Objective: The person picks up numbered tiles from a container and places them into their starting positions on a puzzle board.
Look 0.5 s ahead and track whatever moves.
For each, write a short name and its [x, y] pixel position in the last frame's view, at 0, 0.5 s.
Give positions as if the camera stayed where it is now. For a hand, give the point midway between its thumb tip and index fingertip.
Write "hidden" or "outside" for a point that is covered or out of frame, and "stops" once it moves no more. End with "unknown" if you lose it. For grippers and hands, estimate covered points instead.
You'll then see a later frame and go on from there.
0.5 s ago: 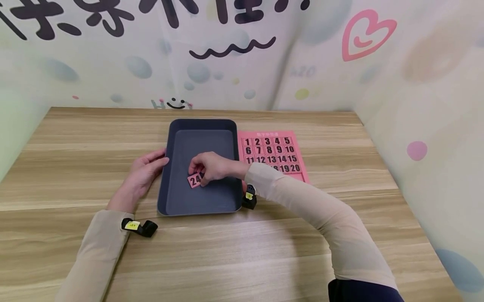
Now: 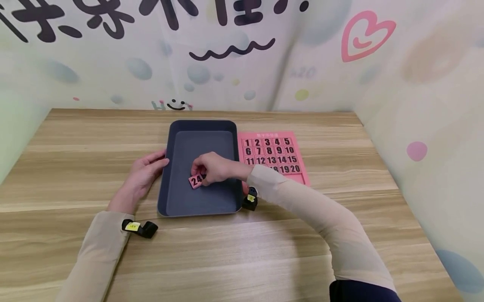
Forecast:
pink number 24 tile: [197, 180] [237, 168]
right hand: [198, 180] [238, 169]

